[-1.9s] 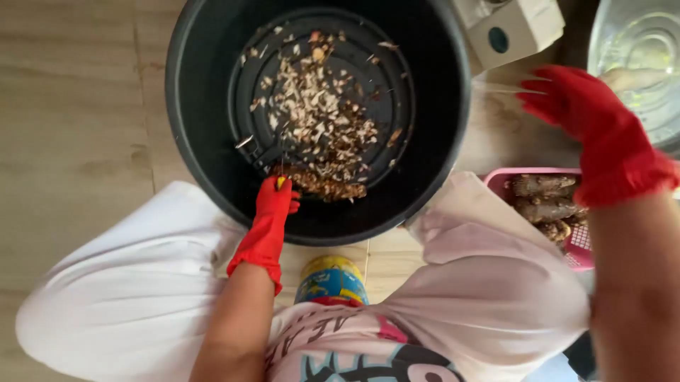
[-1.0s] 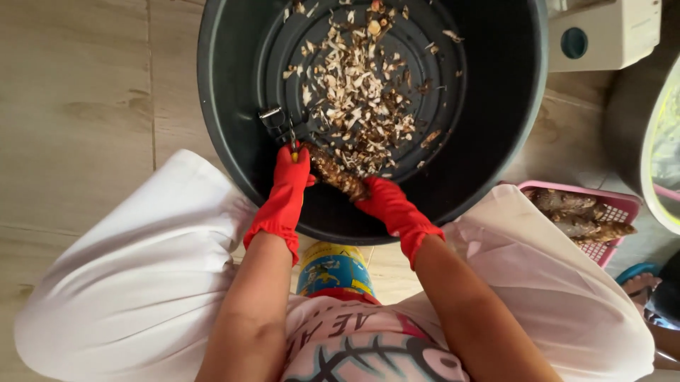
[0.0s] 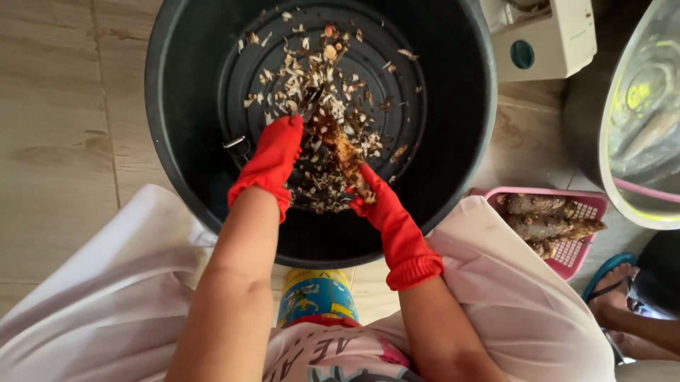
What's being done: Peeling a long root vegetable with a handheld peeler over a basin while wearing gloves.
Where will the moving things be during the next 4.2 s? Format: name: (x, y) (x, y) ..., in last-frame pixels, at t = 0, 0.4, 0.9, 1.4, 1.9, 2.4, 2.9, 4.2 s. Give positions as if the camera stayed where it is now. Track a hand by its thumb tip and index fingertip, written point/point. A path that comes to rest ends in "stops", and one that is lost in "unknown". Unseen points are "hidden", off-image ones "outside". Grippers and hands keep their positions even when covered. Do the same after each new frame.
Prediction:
long brown root vegetable: (345, 155) (345, 148) (348, 155) (348, 147) (349, 139) (349, 149) (348, 152) (344, 158)
yellow-handled peeler: (307, 108) (355, 161) (313, 105) (337, 135) (369, 173) (313, 107) (325, 123) (312, 114)
left hand: (299, 118)/(299, 127) (343, 164)/(335, 166) (306, 117)/(308, 132) (322, 140)/(317, 155) (371, 180)/(364, 197) (312, 109)/(303, 118) (329, 125)/(320, 146) (313, 118)/(306, 137)
right hand: (360, 167)/(356, 182) (370, 158)/(357, 177) (374, 162)/(355, 177) (375, 161)/(356, 172) (369, 161)/(367, 151) (373, 157)/(356, 169) (369, 168)/(366, 180) (367, 171)/(351, 180)

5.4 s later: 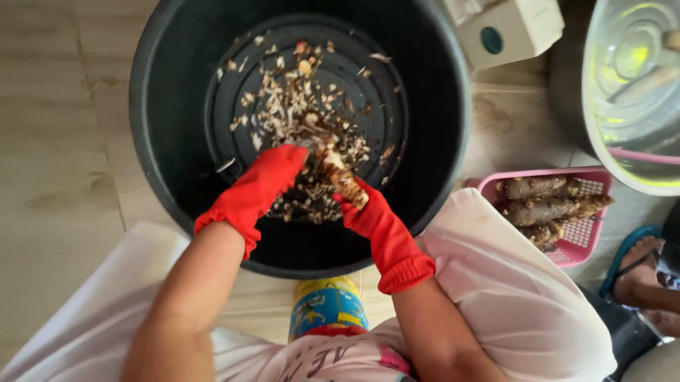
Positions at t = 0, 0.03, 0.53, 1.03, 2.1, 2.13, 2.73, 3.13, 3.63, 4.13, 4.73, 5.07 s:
long brown root vegetable: (337, 172) (335, 172) (338, 161) (343, 168) (345, 169) (345, 169) (345, 156) (349, 155) (352, 159) (342, 148) stops
yellow-handled peeler: (303, 146) (299, 147) (306, 125) (329, 143) (313, 151) (324, 156) (351, 168) (358, 171) (326, 139) (341, 166) (333, 159) (338, 157)
left hand: (305, 160)/(302, 171) (299, 150)/(295, 159) (298, 130)/(296, 139) (330, 148)/(336, 159) (305, 152)/(303, 164) (309, 158)/(306, 166) (352, 167)/(351, 186) (342, 169)/(337, 177) (335, 164)/(329, 175) (338, 171)/(333, 180) (328, 164)/(323, 166) (345, 188)/(338, 186)
right hand: (355, 175)/(341, 189) (354, 176)/(339, 190) (362, 174)/(341, 186) (358, 178)/(349, 181) (366, 170)/(350, 183) (366, 170)/(351, 184) (371, 174)/(360, 190) (387, 177)/(376, 192) (377, 164)/(357, 178) (371, 165)/(356, 170) stops

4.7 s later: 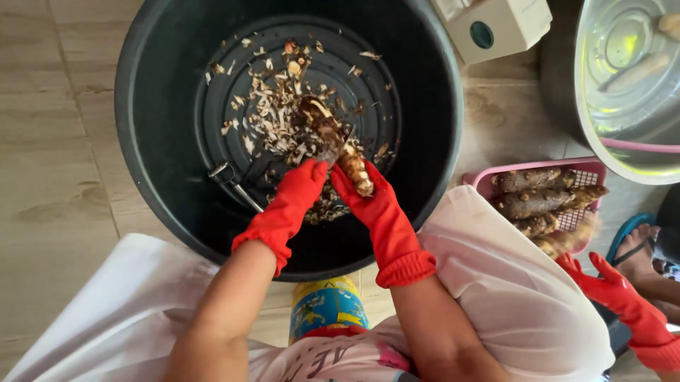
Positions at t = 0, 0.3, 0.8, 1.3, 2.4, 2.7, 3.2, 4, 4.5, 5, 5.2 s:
yellow-handled peeler: (328, 157) (333, 155) (362, 198) (303, 201) stops
black Y-shaped peeler: (232, 185) (232, 185) (232, 185) (232, 185) (313, 138) (323, 158) (316, 132) (315, 128) (318, 163) (335, 195) (328, 196)
left hand: (323, 162)/(318, 165) (341, 187)/(334, 184) (355, 205)/(342, 218) (272, 169)/(253, 158) (320, 135)/(304, 123) (330, 158)/(318, 164) (319, 128)/(303, 124) (321, 125)/(305, 120) (322, 161)/(313, 158) (335, 195)/(323, 184) (326, 195)/(322, 198)
right hand: (368, 163)/(354, 166) (370, 164)/(356, 166) (372, 164)/(359, 166) (362, 168)/(355, 175) (354, 166)/(336, 166) (353, 159)/(333, 162) (354, 162)/(339, 176) (352, 166)/(332, 173) (365, 179)/(348, 173) (350, 168)/(337, 175) (349, 172)/(335, 178)

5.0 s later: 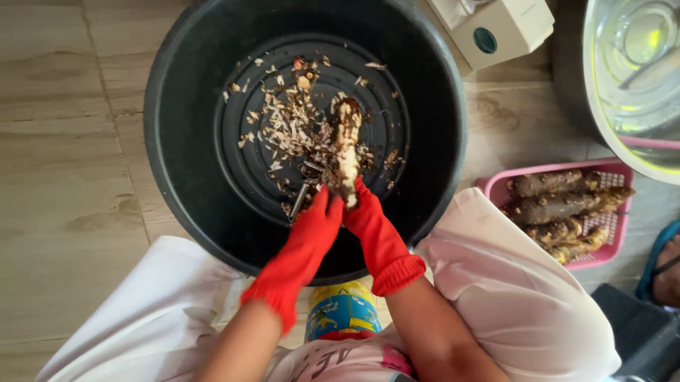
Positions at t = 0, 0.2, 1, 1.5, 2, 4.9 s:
long brown root vegetable: (346, 151) (349, 152) (349, 141) (392, 96) (610, 164) outside
black Y-shaped peeler: (334, 197) (328, 199) (299, 175) (345, 226) outside (358, 320)
left hand: (337, 198)/(328, 188) (330, 199)/(327, 202) (318, 175)/(312, 169) (398, 214)/(354, 147) (444, 324)/(402, 226) (364, 292)/(325, 198)
right hand: (360, 174)/(348, 181) (357, 177)/(345, 184) (360, 161)/(340, 186) (394, 110)/(371, 100) (616, 228)/(477, 111) outside

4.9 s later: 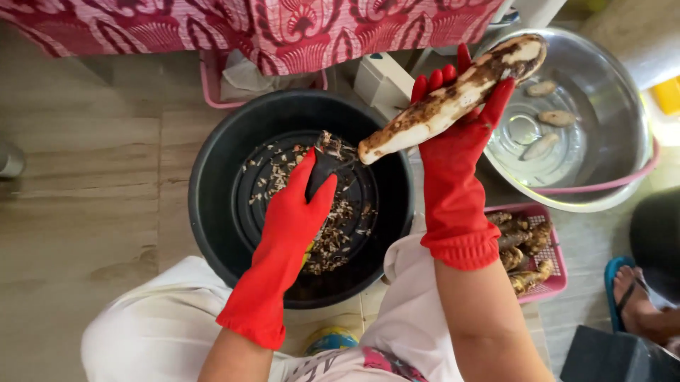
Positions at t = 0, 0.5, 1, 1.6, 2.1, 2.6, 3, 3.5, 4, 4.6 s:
long brown root vegetable: (455, 98) (430, 98) (418, 99) (415, 107) (422, 112) (443, 108) (443, 109) (441, 114) (431, 116) (432, 107)
black Y-shaped peeler: (324, 172) (370, 166) (362, 160) (363, 159) (343, 179) (313, 197) (318, 209) (323, 205) (350, 183) (341, 186)
left hand: (329, 181)/(311, 154) (372, 184)/(357, 140) (368, 181)/(350, 137) (370, 177)/(352, 135) (347, 197)/(332, 159) (322, 215)/(308, 186) (325, 222)/(312, 191) (332, 222)/(317, 188) (358, 197)/(342, 156) (347, 207)/(330, 168)
right hand: (509, 81)/(462, 53) (455, 95)/(404, 66) (432, 98)/(385, 76) (454, 96)/(392, 76) (455, 102)/(405, 79) (485, 98)/(420, 79) (492, 94)/(428, 77) (483, 93)/(424, 78) (465, 100)/(402, 87) (459, 99)/(408, 86)

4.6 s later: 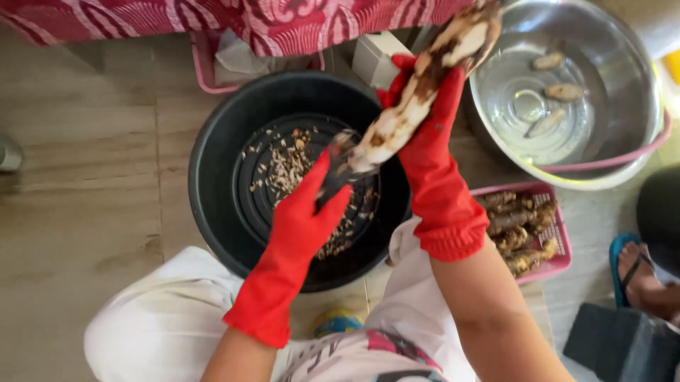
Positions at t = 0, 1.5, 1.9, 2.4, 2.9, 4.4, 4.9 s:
long brown root vegetable: (427, 89) (431, 96) (417, 101) (430, 100) (402, 103) (442, 105) (454, 104)
black Y-shaped peeler: (336, 175) (354, 163) (331, 166) (311, 198) (351, 154) (344, 166) (333, 177)
left hand: (343, 197)/(324, 158) (357, 185)/(348, 143) (338, 179)/(327, 139) (320, 213)/(310, 182) (359, 171)/(345, 129) (348, 184)/(343, 146) (338, 199)/(333, 167)
right hand: (455, 79)/(401, 68) (476, 81)/(403, 60) (463, 75)/(404, 41) (484, 77)/(421, 39) (446, 91)/(421, 53) (502, 95)/(445, 42) (519, 99)/(457, 42)

